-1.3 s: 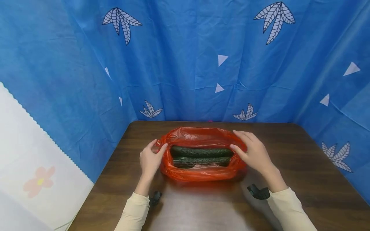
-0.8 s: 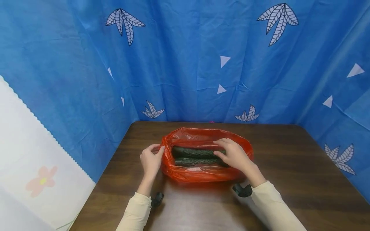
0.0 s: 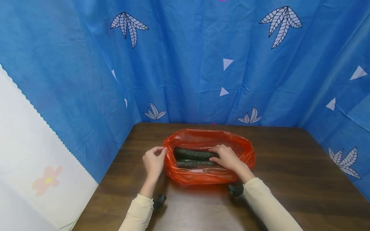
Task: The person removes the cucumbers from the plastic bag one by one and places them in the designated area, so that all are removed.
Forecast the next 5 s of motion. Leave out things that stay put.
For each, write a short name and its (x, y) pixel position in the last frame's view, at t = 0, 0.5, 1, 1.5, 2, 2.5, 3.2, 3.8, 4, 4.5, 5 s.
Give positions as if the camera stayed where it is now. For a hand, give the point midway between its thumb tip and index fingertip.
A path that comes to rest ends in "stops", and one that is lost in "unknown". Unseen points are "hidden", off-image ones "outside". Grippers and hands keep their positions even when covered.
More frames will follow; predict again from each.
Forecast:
dark green cucumber: (205, 155) (205, 156) (205, 156) (205, 156) (205, 154) (207, 149) (228, 139) (265, 137) (276, 141) (292, 150) (288, 161)
right hand: (209, 156) (205, 156) (204, 157) (203, 157) (203, 154) (208, 151) (232, 141) (271, 138) (282, 142) (294, 150) (290, 162)

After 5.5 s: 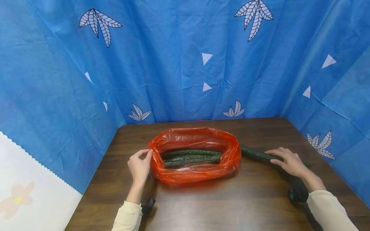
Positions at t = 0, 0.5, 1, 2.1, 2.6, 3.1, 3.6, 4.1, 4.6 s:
right hand: (270, 158) (271, 159) (274, 159) (239, 127) (199, 145) (192, 159) (194, 164) stops

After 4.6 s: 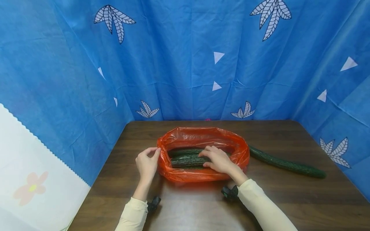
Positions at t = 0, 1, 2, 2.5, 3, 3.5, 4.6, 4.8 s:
long slender green cucumber: (199, 161) (205, 153) (209, 144) (204, 141) (202, 139) (221, 135) (289, 159) (298, 165)
right hand: (200, 162) (208, 153) (214, 147) (209, 143) (209, 141) (231, 137) (300, 164) (309, 169)

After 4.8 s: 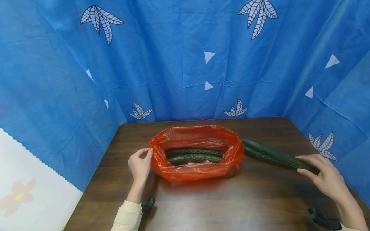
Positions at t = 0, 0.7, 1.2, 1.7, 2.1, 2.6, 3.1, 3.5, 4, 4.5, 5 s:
long slender green cucumber: (288, 160) (287, 167) (285, 166) (282, 162) (278, 158) (277, 157) (276, 159) stops
right hand: (299, 163) (296, 173) (291, 170) (289, 166) (285, 161) (283, 161) (281, 162) (281, 163) (274, 148) (230, 136) (198, 148)

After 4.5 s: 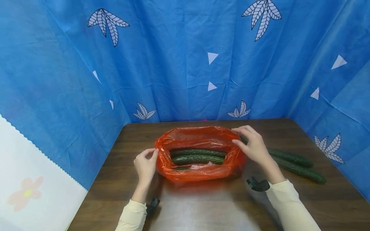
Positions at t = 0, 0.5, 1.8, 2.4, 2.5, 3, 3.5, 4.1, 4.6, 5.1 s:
thick green cucumber: (198, 158) (198, 158) (198, 159) (199, 160) (199, 160) (199, 159) (200, 159) (204, 151) (204, 145) (202, 135)
right hand: (233, 137) (201, 149) (199, 160) (199, 161) (199, 161) (198, 161) (198, 159) (205, 152) (205, 146) (203, 136)

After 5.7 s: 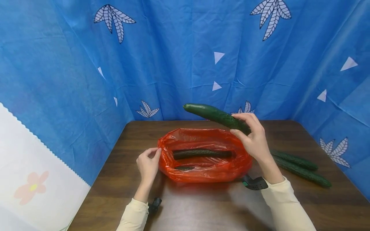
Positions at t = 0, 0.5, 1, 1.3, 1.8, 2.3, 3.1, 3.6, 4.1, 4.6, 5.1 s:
thick green cucumber: (228, 121) (270, 131) (290, 151) (293, 162) (294, 172) (293, 172) (292, 172) (296, 174) stops
right hand: (233, 123) (269, 134) (289, 157) (295, 167) (294, 176) (290, 172) (288, 172) (285, 166) (262, 145) (219, 144) (197, 160)

